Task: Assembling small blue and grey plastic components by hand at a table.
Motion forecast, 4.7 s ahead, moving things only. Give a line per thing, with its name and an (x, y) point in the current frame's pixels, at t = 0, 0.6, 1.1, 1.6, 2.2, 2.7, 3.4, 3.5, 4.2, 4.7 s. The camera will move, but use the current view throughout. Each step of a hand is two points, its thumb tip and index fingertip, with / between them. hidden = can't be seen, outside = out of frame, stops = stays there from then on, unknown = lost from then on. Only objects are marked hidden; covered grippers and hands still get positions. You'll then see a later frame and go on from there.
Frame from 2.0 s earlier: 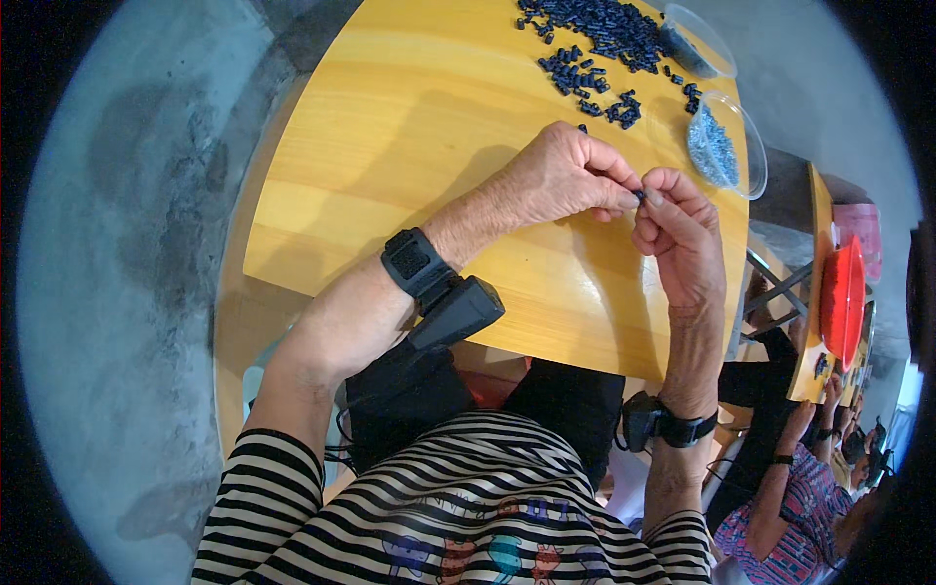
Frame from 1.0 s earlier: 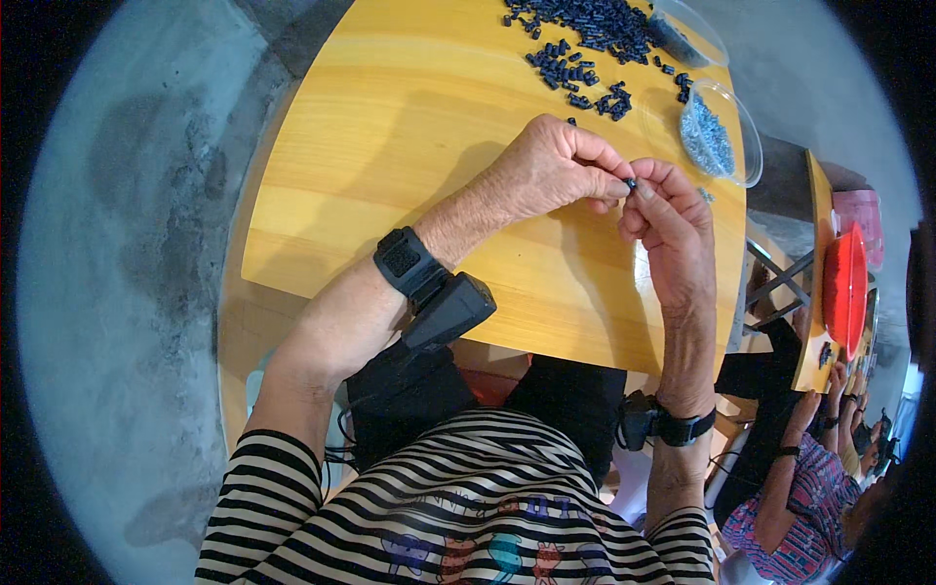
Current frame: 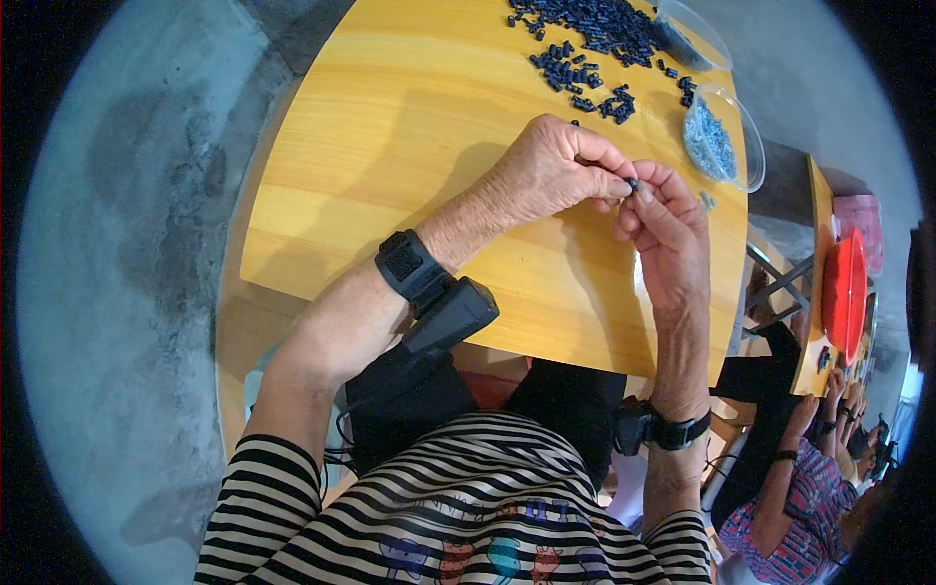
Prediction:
small dark blue plastic piece with light blue insert: (632, 183) (635, 176) (627, 158) (632, 173) (636, 181) (635, 184) (631, 166) (629, 154) (579, 87) hidden
tiny grey-blue plastic insert: hidden hidden (661, 214) (660, 206) (657, 196) (658, 197) (685, 205) hidden hidden hidden
left hand: (627, 188)/(628, 179) (626, 181)/(629, 172) (623, 163)/(623, 155) (624, 178)/(625, 171) (629, 189)/(630, 178) (629, 191)/(629, 180) (626, 174)/(625, 165) (624, 164)/(622, 156) (570, 86)/(570, 81) (563, 83)/(565, 78)
right hand: (640, 188)/(630, 170) (648, 180)/(638, 166) (681, 228)/(684, 222) (665, 217)/(671, 211) (666, 197)/(658, 187) (664, 194)/(650, 186) (686, 211)/(684, 203) (689, 217)/(689, 210) (657, 201)/(663, 196) (662, 223)/(674, 197)

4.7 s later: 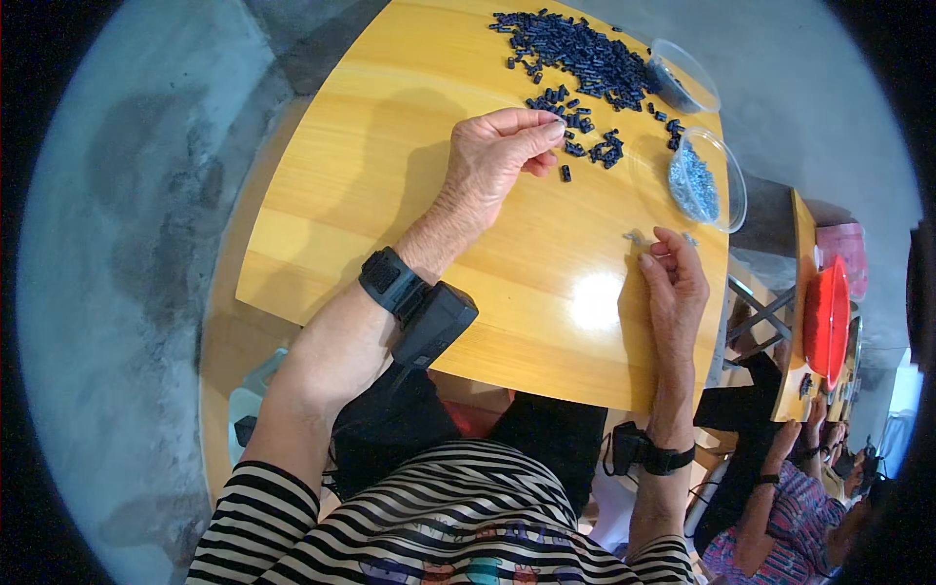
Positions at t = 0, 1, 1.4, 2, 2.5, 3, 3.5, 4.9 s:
small dark blue plastic piece with light blue insert: hidden hidden hidden hidden hidden hidden (608, 173) (614, 357)
small dark blue plastic housing: hidden hidden hidden hidden (631, 179) (637, 204) (644, 237) (643, 355)
left hand: (557, 129)/(559, 124) (565, 131)/(566, 128) (566, 132)/(568, 132) (570, 131)/(570, 130) (571, 139)/(572, 138) (592, 173)/(588, 167) (603, 182)/(601, 174) (605, 366)/(609, 345)
right hand: (644, 262)/(657, 238) (613, 189)/(610, 160) (596, 166)/(598, 150) (609, 192)/(610, 179) (658, 195)/(659, 180) (644, 181)/(646, 178) (652, 236)/(640, 222) (658, 362)/(645, 339)

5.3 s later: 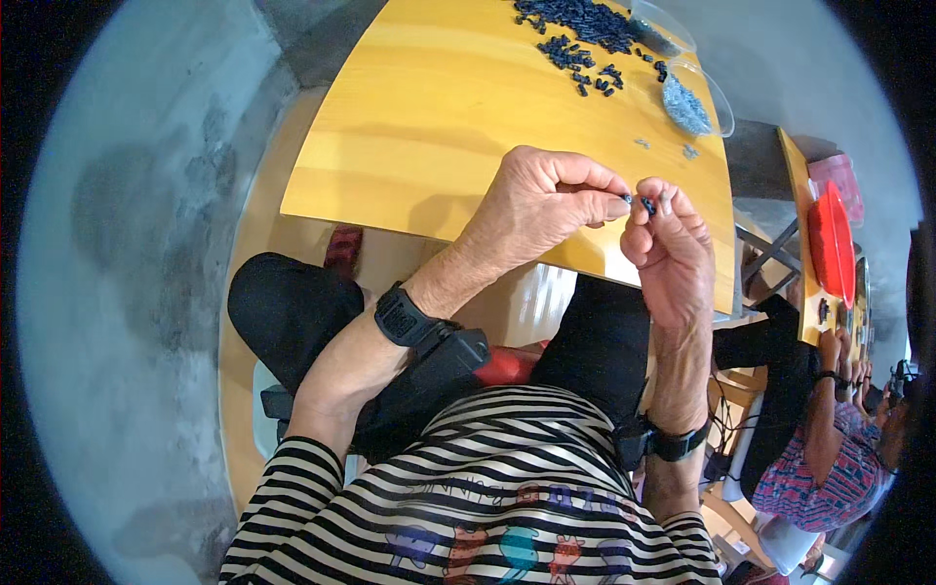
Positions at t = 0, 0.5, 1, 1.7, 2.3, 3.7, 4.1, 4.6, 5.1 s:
small dark blue plastic housing: (648, 206) (650, 213) (637, 201) (632, 207) (630, 209) (622, 200) (624, 195) (624, 193) (620, 181)
left hand: (619, 205)/(620, 191) (615, 210)/(616, 198) (611, 210)/(613, 204) (609, 213)/(615, 217) (613, 213)/(616, 216) (609, 206)/(610, 208) (607, 204)/(610, 205) (608, 203)/(610, 202) (603, 197)/(607, 192)
right hand: (667, 196)/(644, 191) (670, 205)/(649, 205) (656, 182)/(635, 193) (642, 176)/(629, 196) (632, 183)/(628, 197) (620, 183)/(622, 192) (623, 173)/(623, 187) (627, 169)/(619, 186) (627, 172)/(618, 173)

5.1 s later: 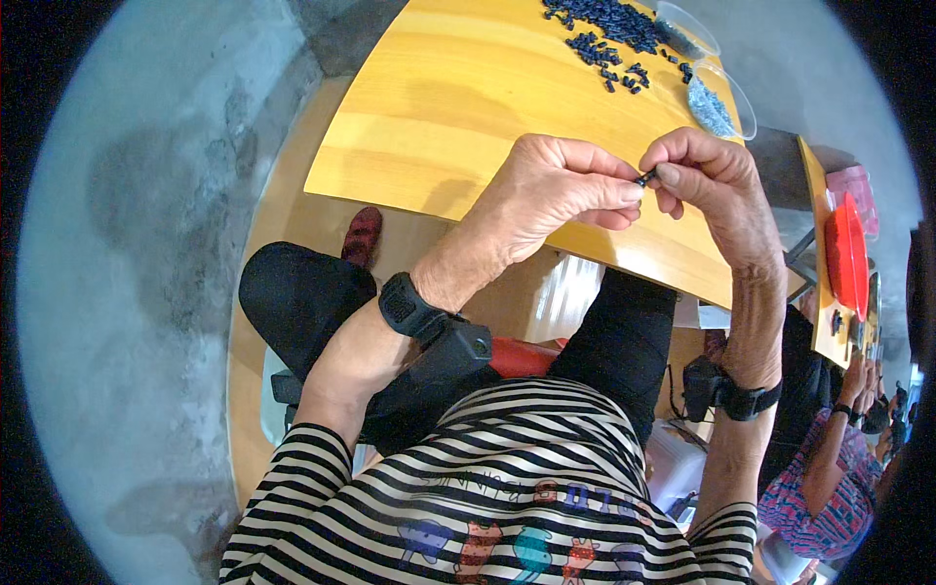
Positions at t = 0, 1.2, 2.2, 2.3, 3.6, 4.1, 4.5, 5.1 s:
small dark blue plastic piece with light blue insert: (641, 181) (639, 177) (637, 175) (636, 175) (633, 155) (634, 155) (634, 162) hidden
small dark blue plastic housing: (649, 174) (646, 169) (651, 171) (650, 172) (660, 156) (648, 153) (644, 161) hidden
left hand: (633, 189)/(636, 185) (627, 177)/(632, 180) (634, 183)/(635, 174) (633, 184)/(635, 174) (626, 162)/(628, 152) (627, 163)/(628, 153) (631, 166)/(632, 160) (630, 143)/(629, 142)
right hand: (657, 166)/(647, 166) (650, 159)/(640, 160) (661, 170)/(653, 165) (660, 170)/(653, 165) (673, 150)/(664, 148) (659, 146)/(651, 149) (651, 156)/(647, 154) (633, 138)/(634, 128)

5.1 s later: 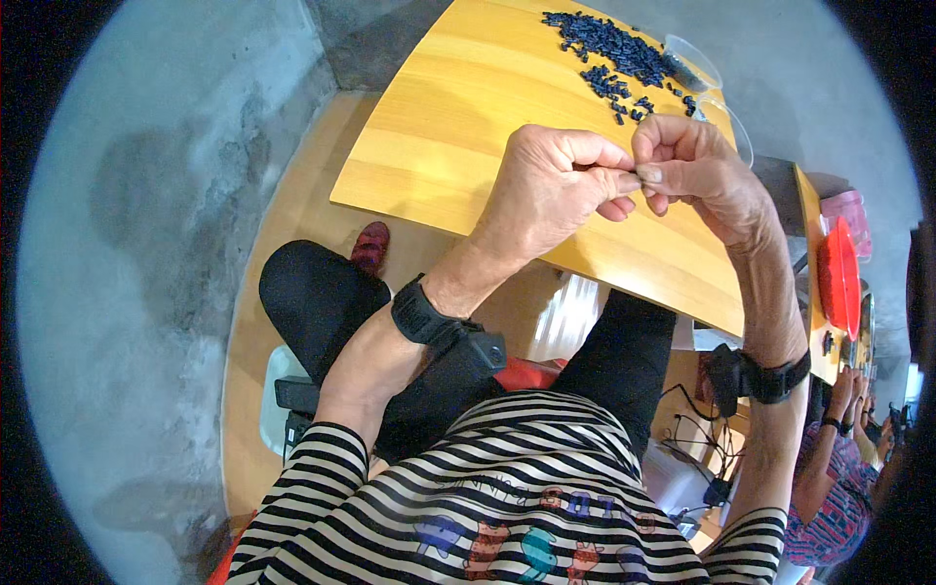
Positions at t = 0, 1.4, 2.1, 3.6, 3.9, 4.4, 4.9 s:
small dark blue plastic piece with light blue insert: hidden (644, 167) (641, 157) hidden hidden (670, 177) (667, 178)
small dark blue plastic housing: hidden (650, 165) hidden hidden hidden (676, 176) hidden
left hand: (641, 179)/(639, 177) (645, 177)/(642, 165) (642, 170)/(642, 160) (680, 203)/(687, 194) (674, 195)/(679, 184) (666, 187)/(667, 173) (663, 184)/(669, 170)
right hand: (643, 174)/(644, 165) (659, 151)/(640, 154) (650, 138)/(619, 144) (707, 189)/(682, 164) (700, 179)/(669, 152) (700, 155)/(645, 148) (682, 158)/(643, 144)

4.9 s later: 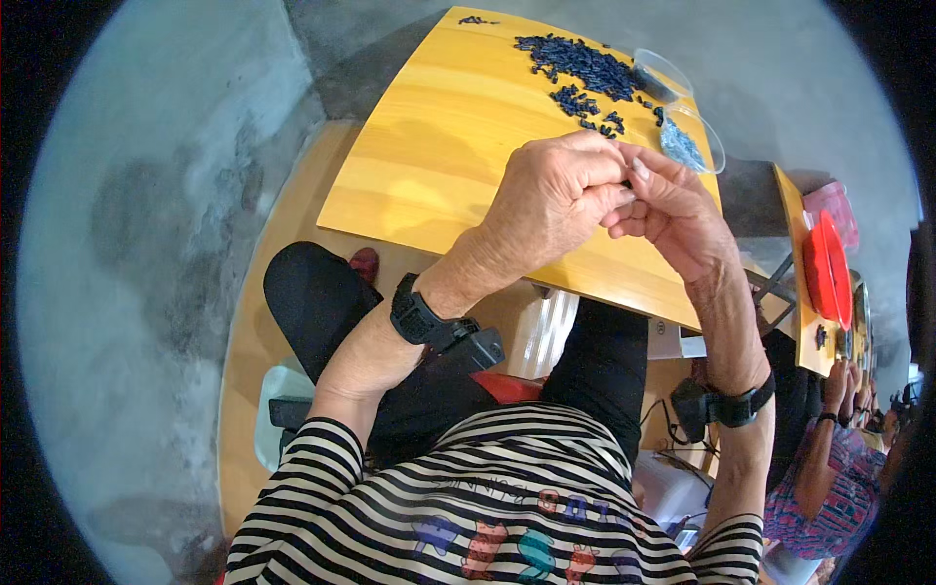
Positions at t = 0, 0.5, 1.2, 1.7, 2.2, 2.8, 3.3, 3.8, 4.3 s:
small dark blue plastic piece with light blue insert: (626, 183) (611, 193) (596, 203) (587, 206) hidden hidden (584, 206) hidden hidden
left hand: (622, 189)/(628, 175) (613, 217)/(617, 207) (592, 212)/(594, 203) (587, 217)/(588, 209) (586, 214)/(583, 206) (584, 211)/(579, 206) (583, 213)/(578, 207) (580, 214)/(579, 211) (571, 216)/(568, 212)
right hand: (638, 162)/(604, 154) (624, 194)/(599, 185) (609, 196)/(600, 195) (592, 201)/(591, 199) (590, 200)/(588, 199) (583, 201)/(581, 202) (593, 187)/(588, 196) (603, 115)/(563, 120) (568, 123)/(538, 136)

